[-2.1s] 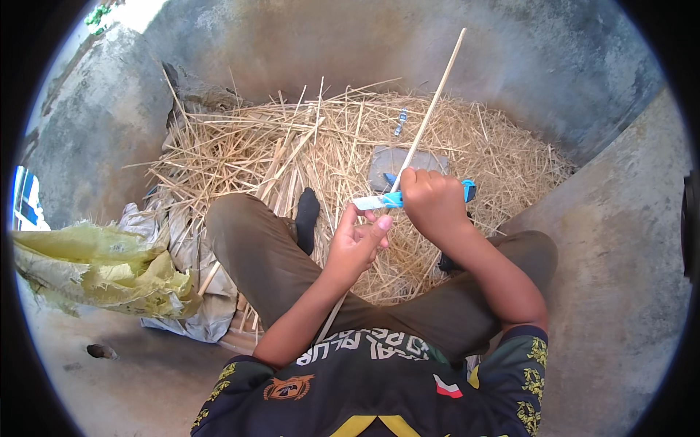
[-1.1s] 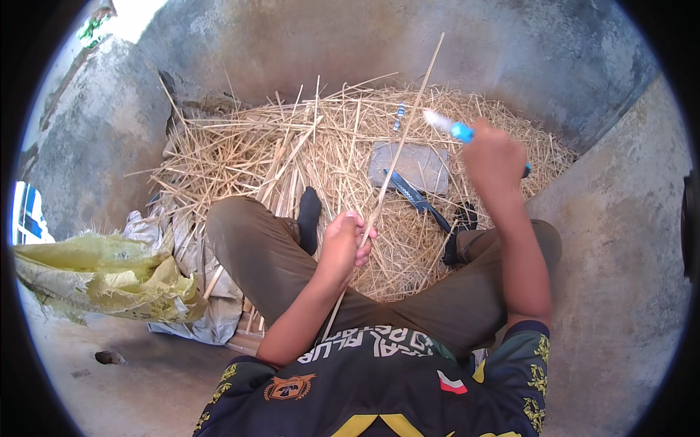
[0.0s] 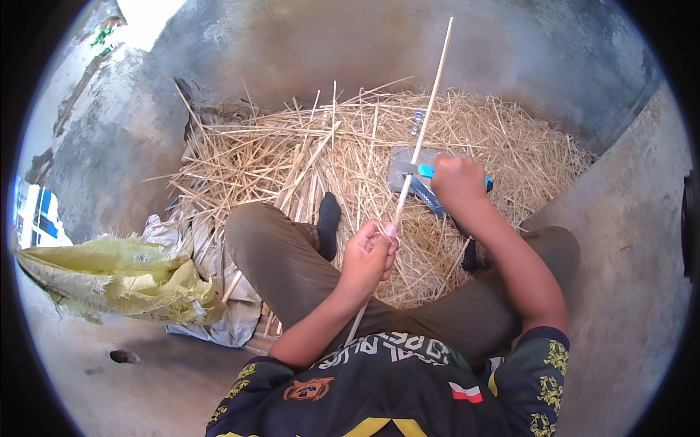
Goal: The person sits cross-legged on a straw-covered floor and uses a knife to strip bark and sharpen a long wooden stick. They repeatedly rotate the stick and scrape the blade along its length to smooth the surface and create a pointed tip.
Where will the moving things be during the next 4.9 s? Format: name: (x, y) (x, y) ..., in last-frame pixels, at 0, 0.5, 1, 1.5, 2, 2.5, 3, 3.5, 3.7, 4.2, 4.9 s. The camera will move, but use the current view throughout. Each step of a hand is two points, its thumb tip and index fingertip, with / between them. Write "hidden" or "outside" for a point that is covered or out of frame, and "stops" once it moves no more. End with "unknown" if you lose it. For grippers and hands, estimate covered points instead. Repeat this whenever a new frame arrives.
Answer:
long thin wooden stick: (406, 186) (394, 178) (408, 185) (401, 177) (417, 187) (406, 183) (425, 192) (433, 203) (438, 246) (443, 208) (432, 201)
bright blue utility knife: (435, 173) (415, 194) (448, 152) (417, 196) (458, 145) (438, 162) (477, 121) (526, 102) (573, 109) (527, 141) (486, 147)
left hand: (393, 228)/(399, 230) (385, 223)/(385, 224) (394, 232)/(395, 231) (387, 225)/(393, 225) (400, 234)/(406, 236) (394, 235)/(396, 233) (405, 245)/(408, 241) (383, 284)/(384, 280) (363, 321)/(364, 315) (389, 275)/(398, 274) (442, 172)/(427, 146)
right hand: (438, 175)/(442, 177) (420, 192)/(424, 193) (454, 156)/(455, 159) (424, 190)/(428, 193) (464, 148)/(465, 151) (445, 162)/(445, 164) (483, 123)/(483, 127) (527, 99)/(531, 108) (566, 114)/(569, 120) (511, 109)/(500, 128) (463, 137)/(471, 160)

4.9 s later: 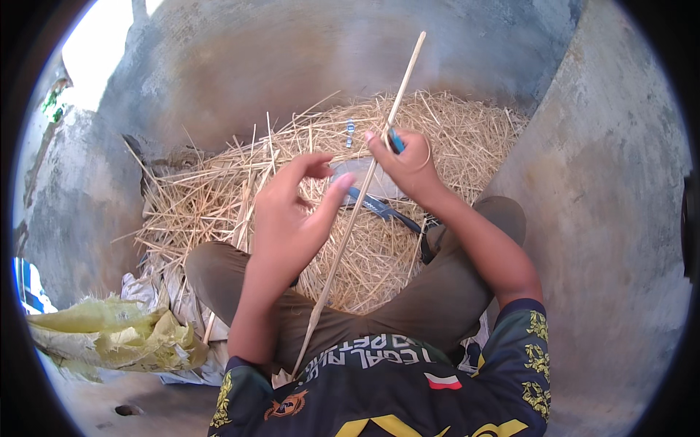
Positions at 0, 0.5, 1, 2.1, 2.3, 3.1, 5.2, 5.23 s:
long thin wooden stick: (357, 208) (344, 212) (343, 212) (383, 214) (395, 212) (340, 187) (330, 178) (331, 178)
bright blue utility knife: (397, 143) (371, 181) (372, 182) (450, 114) (469, 108) (375, 167) (407, 129) (409, 125)
left hand: (344, 180)/(328, 160) (357, 190)/(348, 175) (353, 189)/(351, 182) (355, 219)/(353, 216) (380, 228)/(382, 234) (344, 192)/(346, 196) (332, 192)/(340, 198) (332, 192)/(340, 198)
right hand: (371, 140)/(387, 160) (344, 192)/(364, 194) (350, 193)/(360, 193) (424, 96)/(433, 112) (447, 86)/(453, 102) (363, 160)/(374, 168) (392, 131)/(400, 139) (394, 125)/(402, 134)

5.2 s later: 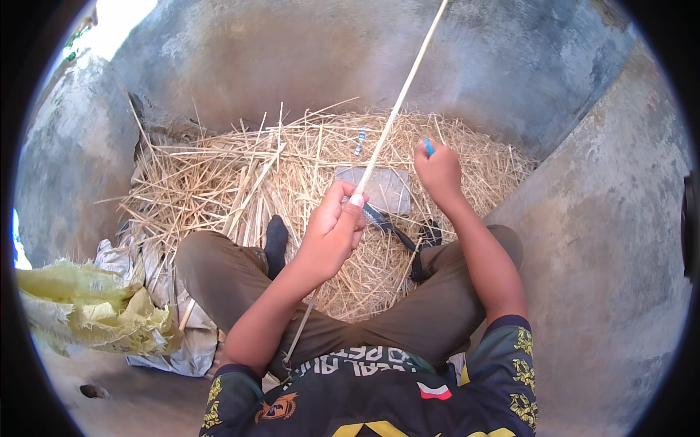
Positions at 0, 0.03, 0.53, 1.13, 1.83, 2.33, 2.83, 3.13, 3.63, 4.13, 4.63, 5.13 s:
long thin wooden stick: (362, 184) (362, 184) (371, 205) (384, 203) (442, 224) (398, 202) (438, 243) (412, 217) (364, 198) (399, 228) (343, 220) (336, 218)
bright blue utility knife: (430, 150) (433, 147) (398, 174) (419, 168) (512, 124) (437, 145) (521, 128) (497, 139) (404, 153) (488, 125) (367, 209) (351, 228)
left hand: (363, 198)/(366, 205) (361, 197)/(366, 205) (370, 213)/(369, 229) (381, 221)/(376, 241) (415, 266)/(406, 281) (387, 238)/(378, 257) (409, 289)/(397, 292) (397, 251)/(385, 258) (363, 223)/(355, 234) (370, 283)/(359, 288) (326, 279)/(330, 286) (322, 269)/(327, 280)
right hand: (416, 149)/(421, 159) (420, 143)/(424, 154) (393, 170)/(399, 172) (415, 164)/(420, 169) (503, 126)/(507, 132) (431, 149)/(434, 151) (510, 132)/(506, 141) (488, 138)/(489, 147) (402, 155)/(409, 158) (481, 129)/(485, 138) (372, 210)/(374, 210) (356, 225)/(360, 226)

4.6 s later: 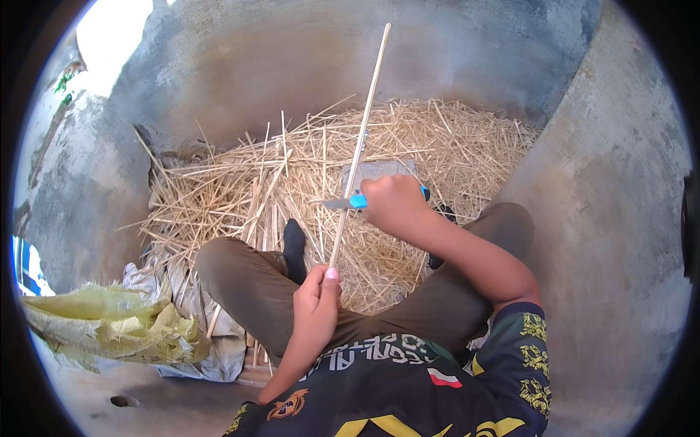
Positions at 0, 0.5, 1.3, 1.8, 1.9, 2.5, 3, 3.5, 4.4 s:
long thin wooden stick: (343, 214) (336, 213) (361, 220) (367, 225) (352, 220) (349, 208) (369, 228) (365, 220) (396, 234)
bright blue utility knife: (369, 201) (355, 221) (404, 138) (480, 100) (473, 95) (374, 178) (441, 94) (448, 106) (470, 88)
left hand: (332, 272)/(338, 279) (329, 263)/(334, 273) (349, 279)/(352, 289) (339, 303)/(342, 315) (336, 290)/(341, 303) (341, 249)/(350, 265) (340, 297)/(344, 313) (336, 289)/(349, 304) (365, 292)/(368, 316)
right hand: (373, 201)/(376, 201) (360, 218)/(364, 218) (409, 140)/(410, 143) (476, 103)/(482, 110) (462, 101)/(466, 110) (380, 173)/(383, 174) (445, 95)/(444, 98) (444, 110)/(450, 115) (472, 90)/(479, 94)

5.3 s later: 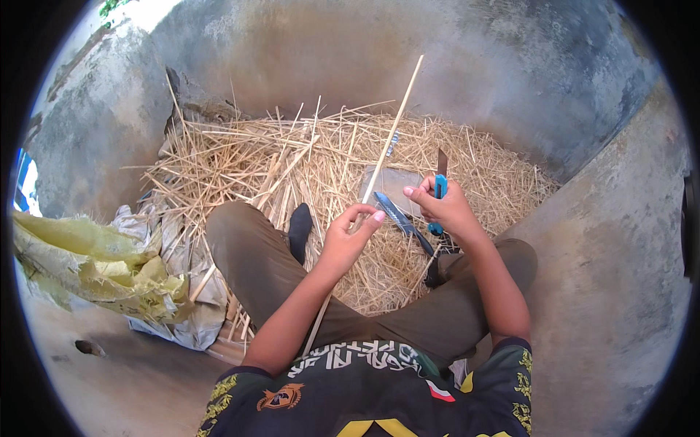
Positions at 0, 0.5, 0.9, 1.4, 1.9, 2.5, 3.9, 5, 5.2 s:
bright blue utility knife: (440, 190) (417, 208) (410, 215) (406, 216) (404, 213) (399, 214) (406, 214) (395, 216) (393, 216)
left hand: (381, 215)/(379, 212) (379, 221)/(383, 216) (376, 224)/(382, 220) (382, 230)/(381, 218) (382, 234)/(372, 214) (379, 225)/(374, 220) (377, 231)/(375, 230) stops
right hand: (409, 191)/(424, 198) (388, 210)/(404, 222) (385, 213)/(397, 226) (382, 216)/(392, 228) (396, 217)/(407, 213) (394, 224)/(402, 210) (408, 222)/(416, 214) (398, 226)/(404, 215) (395, 227)/(402, 215)

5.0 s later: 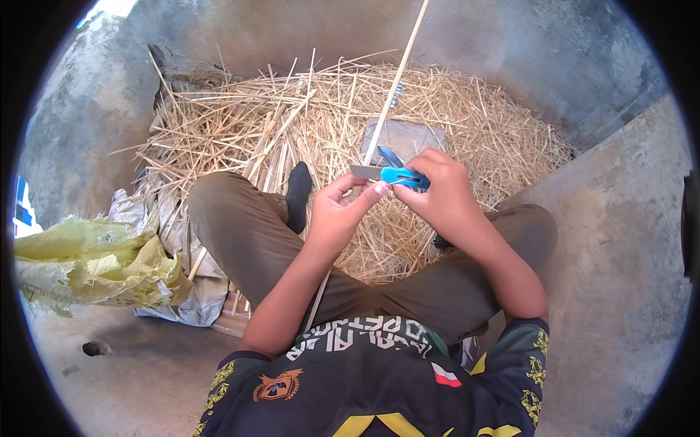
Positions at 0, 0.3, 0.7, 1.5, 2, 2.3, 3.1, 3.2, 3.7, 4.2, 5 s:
long thin wooden stick: (367, 160) (366, 162) (366, 159) (373, 161) (371, 162) (368, 165) (386, 171) (371, 169) (381, 174) (397, 185) (441, 203)
bright blue utility knife: (400, 176) (398, 177) (409, 169) (396, 178) (417, 152) (395, 161) (422, 124) (390, 155) (404, 160) (452, 120) (533, 105)
left hand: (379, 190)/(378, 187) (376, 189)/(374, 189) (373, 189)/(370, 190) (390, 196)/(383, 185) (366, 182)/(365, 166) (357, 182)/(374, 186) (375, 196)/(387, 199) (364, 192)/(374, 191) (373, 198)/(377, 201) (389, 217)/(395, 222) (406, 251)/(407, 261)
right hand: (403, 188)/(411, 175) (401, 189)/(408, 174) (409, 183)/(417, 167) (400, 190)/(407, 175) (408, 158)/(428, 164) (392, 171)/(411, 171) (419, 129)/(434, 137) (388, 159)/(405, 159) (407, 161)/(412, 163) (457, 124)/(457, 127) (536, 115)/(535, 118)

